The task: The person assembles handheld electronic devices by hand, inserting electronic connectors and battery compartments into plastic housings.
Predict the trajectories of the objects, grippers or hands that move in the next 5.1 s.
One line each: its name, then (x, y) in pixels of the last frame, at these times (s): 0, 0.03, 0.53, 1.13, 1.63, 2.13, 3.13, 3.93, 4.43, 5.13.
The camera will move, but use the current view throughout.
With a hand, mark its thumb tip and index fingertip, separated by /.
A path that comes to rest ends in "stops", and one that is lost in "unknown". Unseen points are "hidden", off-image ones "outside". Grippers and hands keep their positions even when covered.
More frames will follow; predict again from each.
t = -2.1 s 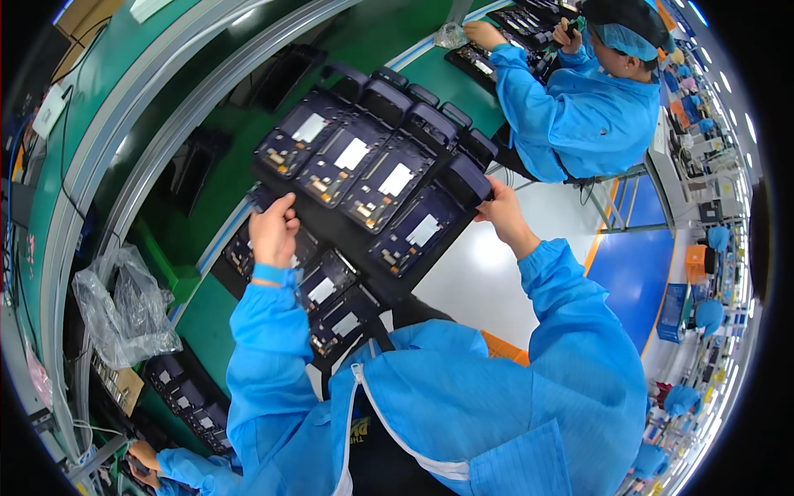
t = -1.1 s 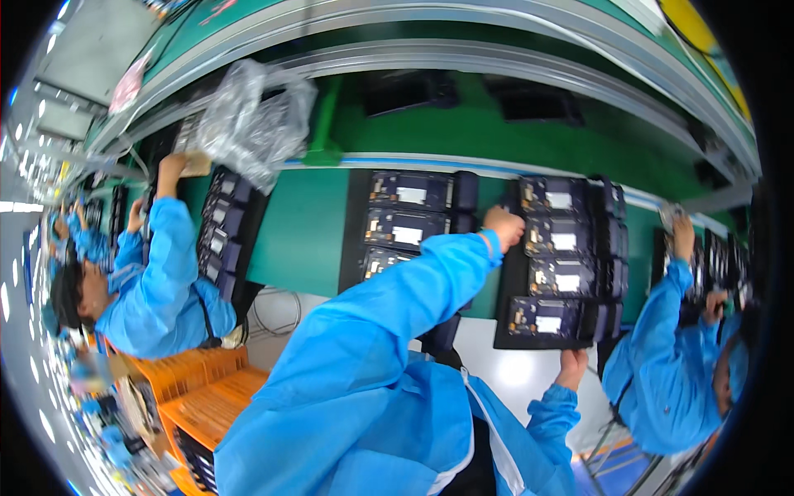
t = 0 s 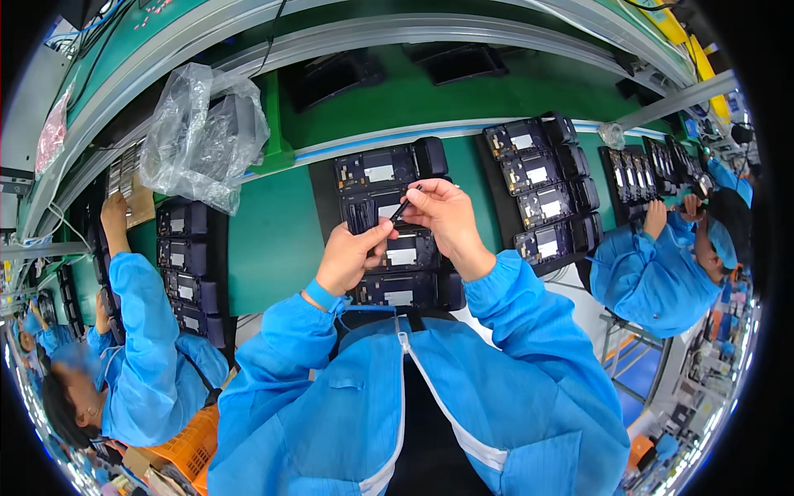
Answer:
bunch of small dark plastic strips: (361, 217) (361, 217) (376, 212) hidden hidden hidden (395, 183) (394, 197) (395, 208) (395, 222)
small dark plastic strip: (401, 208) (401, 209) (426, 166) (447, 131) hidden hidden hidden hidden hidden hidden
small dark plastic strip: hidden hidden hidden hidden hidden hidden (428, 182) (455, 186) (455, 175) hidden
left hand: (386, 225)/(390, 224) (387, 224)/(389, 224) (400, 218)/(396, 219) (389, 184)/(385, 163) (387, 188)/(384, 173) unknown
right hand: (413, 192)/(410, 186) (413, 192)/(410, 187) (428, 204)/(426, 189) (443, 141)/(442, 144) (431, 159)/(426, 157) (415, 161)/(415, 157) (439, 168)/(435, 165) (459, 192)/(454, 190) (461, 186)/(457, 187) (430, 205)/(429, 202)

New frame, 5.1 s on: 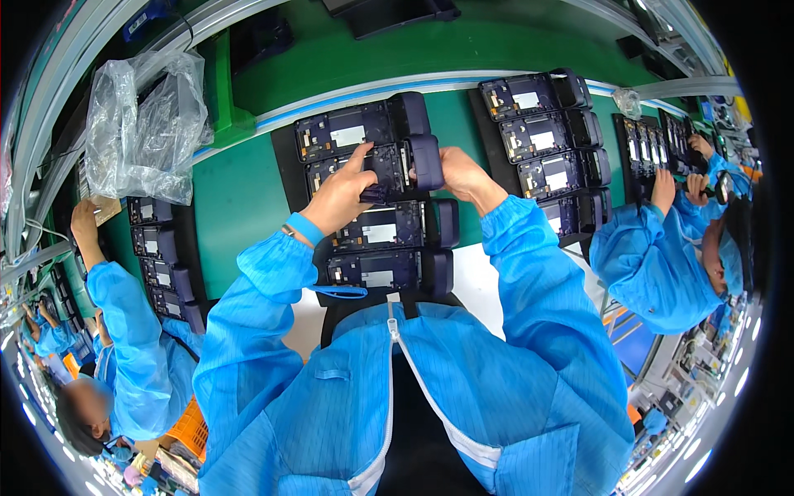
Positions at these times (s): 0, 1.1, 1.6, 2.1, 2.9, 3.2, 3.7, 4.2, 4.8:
bunch of small dark plastic strips: (372, 193) (376, 197) (380, 192) (365, 201) (393, 248) (392, 252) (392, 254) (391, 237) (381, 230)
small dark plastic strip: hidden hidden (398, 195) (409, 201) (465, 209) hidden hidden hidden hidden
left hand: (369, 203)/(371, 187) (368, 206)/(374, 192) (409, 209)/(406, 203) (401, 212)/(399, 206) (373, 249)/(383, 242) (379, 252)/(390, 244) (381, 254)/(386, 247) (410, 255)/(404, 246) (411, 238)/(414, 234)
right hand: (414, 171)/(413, 166) (411, 159)/(409, 159) (411, 189)/(407, 182) (431, 191)/(423, 184) (479, 197)/(473, 201) (442, 217)/(437, 210) (425, 215)/(428, 207) (443, 226)/(439, 212) (445, 225)/(436, 218)

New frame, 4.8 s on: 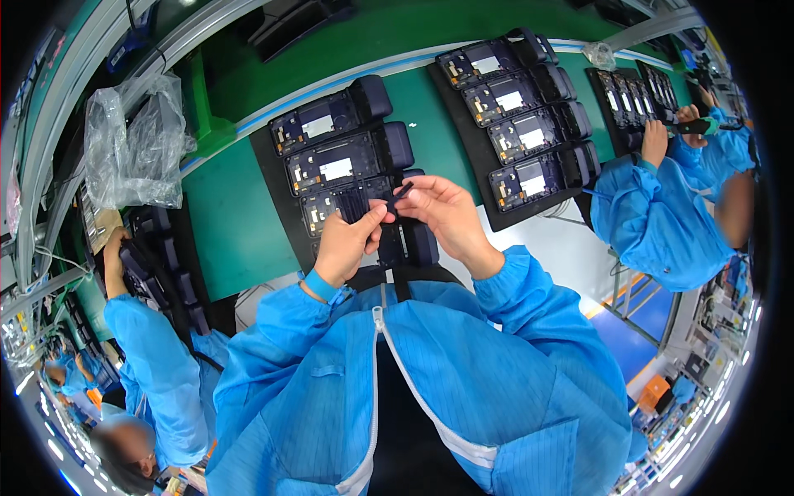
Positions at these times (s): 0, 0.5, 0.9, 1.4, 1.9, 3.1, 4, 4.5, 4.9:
black foam tray of device housings: (347, 184) (347, 184) (347, 184) (347, 184) (347, 184) (347, 184) (357, 181) (377, 161) (459, 127)
bunch of small dark plastic strips: (354, 206) (364, 226) (379, 278) (375, 286) (373, 287) (374, 281) (254, 177) (249, 172) (318, 96)
small dark plastic strip: (401, 193) (404, 223) (443, 219) (442, 219) hidden hidden hidden hidden hidden
dark plastic device housing: (329, 117) (329, 117) (329, 117) (329, 117) (329, 117) (329, 117) (329, 115) (346, 95) (434, 47)
dark plastic device housing: (347, 159) (347, 159) (347, 159) (347, 159) (347, 159) (347, 159) (358, 153) (379, 134) (467, 91)
dark plastic device housing: (350, 202) (350, 202) (350, 202) (350, 202) (350, 202) (350, 202) (385, 193) (413, 177) (496, 138)
dark plastic device housing: (395, 246) (395, 246) (378, 247) (374, 251) (372, 252) (371, 248) (394, 241) (424, 230) (498, 195)
left hand: (383, 209)/(387, 207) (384, 233)/(382, 219) (366, 274)/(371, 271) (358, 275)/(368, 275) (358, 277)/(367, 278) (358, 273)/(367, 273) (275, 183)/(272, 181) (279, 174)/(268, 175) (351, 108)/(340, 106)
right hand: (414, 192)/(406, 187) (425, 224)/(417, 224) (443, 230)/(442, 232) (442, 227)/(438, 229) (408, 255)/(406, 239) (417, 238)/(417, 236) (435, 243)/(443, 218) (458, 233)/(472, 203) (523, 202)/(535, 178)

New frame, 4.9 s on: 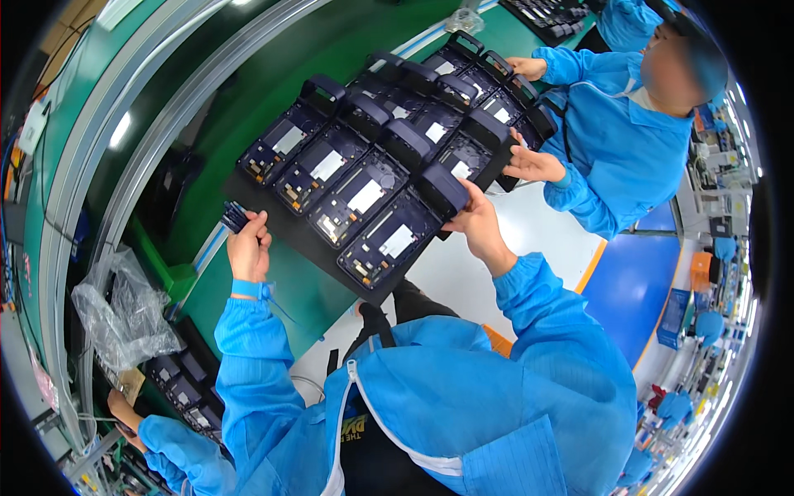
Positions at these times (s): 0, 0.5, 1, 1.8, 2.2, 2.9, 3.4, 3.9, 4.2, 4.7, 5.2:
black foam tray of device housings: (347, 186) (376, 156) (380, 155) (391, 132) stops
stacked black trays of device housings: (184, 384) (184, 384) (184, 384) (184, 384) (184, 384) (198, 391) (210, 376) (243, 337) (265, 322) (264, 313) (259, 316)
bunch of small dark plastic strips: (234, 217) (273, 181) (289, 197) (282, 222) (286, 323) hidden hidden hidden hidden (287, 432) (234, 337)
dark plastic device housing: (290, 131) (330, 106) (339, 98) stops
dark plastic device housing: (331, 156) (365, 128) (375, 117) stops
dark plastic device housing: (370, 186) (399, 153) (410, 142) stops
dark plastic device housing: (403, 229) (428, 189) (440, 174) stops
dark plastic device housing: hidden hidden hidden hidden hidden hidden hidden hidden (216, 296) (213, 286) (192, 308)
dark plastic device housing: hidden hidden hidden hidden hidden hidden hidden hidden (243, 323) (244, 309) (225, 323)
dark plastic device housing: hidden hidden hidden hidden hidden hidden hidden hidden (273, 348) (275, 339) (257, 350)
left hand: (264, 213)/(255, 216) (301, 178)/(291, 181) (313, 197)/(306, 198) (312, 226)/(305, 224) (309, 314)/(310, 315) (261, 428)/(258, 425) (246, 392)/(239, 383) (289, 340)/(287, 330) (316, 317)/(317, 307) (290, 417)/(295, 407) (249, 333)/(253, 314)
right hand: (450, 209)/(451, 180) (465, 182)/(466, 153) (462, 215)/(463, 207) (440, 228)/(445, 218) (273, 318)/(272, 313) (222, 350)/(227, 341) (241, 353)/(237, 338) (273, 292)/(265, 278) (291, 260)/(280, 247) (301, 236)/(296, 220) (233, 315)/(230, 311)

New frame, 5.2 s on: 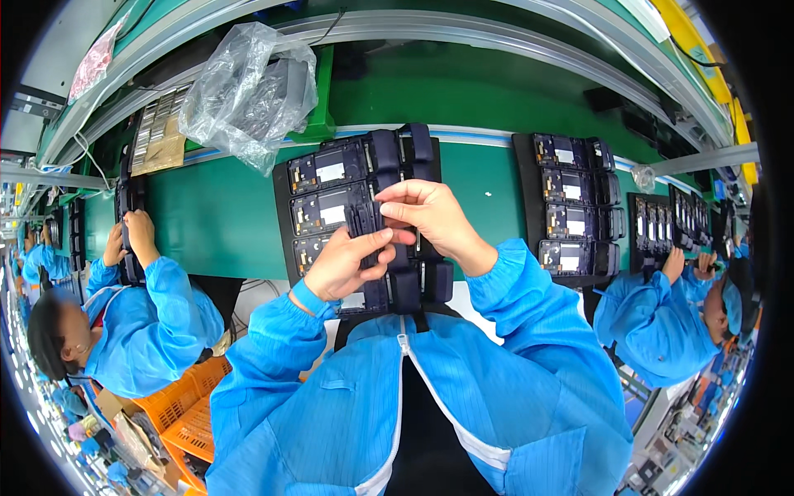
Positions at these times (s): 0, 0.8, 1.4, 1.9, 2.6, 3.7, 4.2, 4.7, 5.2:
bunch of small dark plastic strips: (363, 221) (337, 215) (344, 168) (353, 173) (352, 177) (352, 178) (332, 199) (339, 215) (339, 215)
small dark plastic strip: (378, 213) (384, 212) (402, 145) (397, 127) hidden hidden hidden hidden hidden
small dark plastic strip: hidden hidden hidden hidden hidden (377, 174) (377, 194) (385, 205) (404, 207)
left hand: (388, 231)/(400, 221) (362, 221)/(361, 213) (344, 179)/(341, 164) (350, 185)/(352, 167) (354, 186)/(353, 170) (376, 188)/(383, 185) (355, 199)/(364, 193) (365, 216)/(367, 215) (345, 223)/(343, 206)
right hand: (387, 205)/(380, 199) (398, 190)/(390, 190) (403, 153)/(403, 155) (398, 136)/(397, 138) (381, 151)/(379, 152) (383, 166)/(379, 158) (403, 178)/(402, 165) (401, 186)/(391, 189) (401, 205)/(403, 204)

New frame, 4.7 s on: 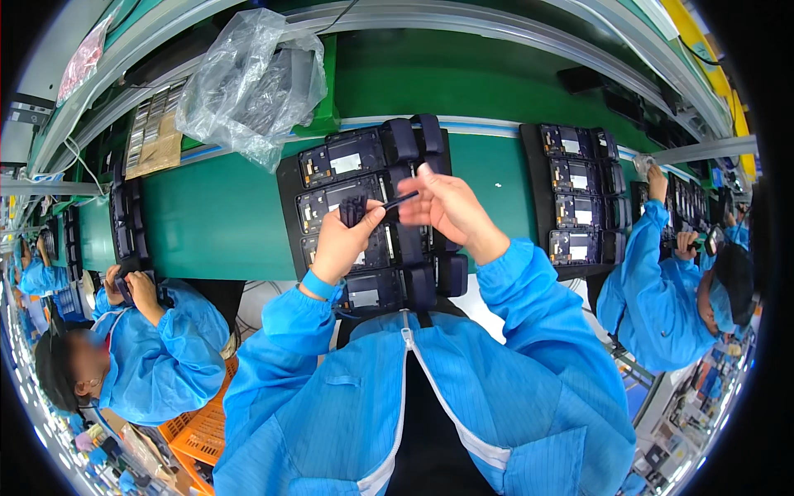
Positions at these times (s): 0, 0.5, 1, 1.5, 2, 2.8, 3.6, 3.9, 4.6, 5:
bunch of small dark plastic strips: (352, 211) (349, 210) (361, 212) (356, 218) (359, 217) (379, 208) (356, 233) (372, 252) (376, 267) (364, 268)
small dark plastic strip: hidden hidden hidden hidden hidden (410, 207) (396, 224) (406, 245) (428, 218) hidden
left hand: (380, 211)/(381, 210) (356, 219)/(353, 201) (360, 224)/(360, 209) (361, 228)/(358, 213) (364, 226)/(362, 214) (404, 214)/(407, 216) (387, 235)/(387, 229) (380, 258)/(383, 246) (357, 269)/(365, 263) (363, 273)/(362, 264)
right hand: (417, 179)/(406, 182) (414, 198)/(415, 197) (415, 173)/(416, 174) (396, 191)/(391, 187) (388, 190)/(393, 183) (418, 192)/(417, 179) (420, 197)/(405, 208) (419, 248)/(413, 245) (430, 227)/(427, 226) (416, 232)/(410, 232)

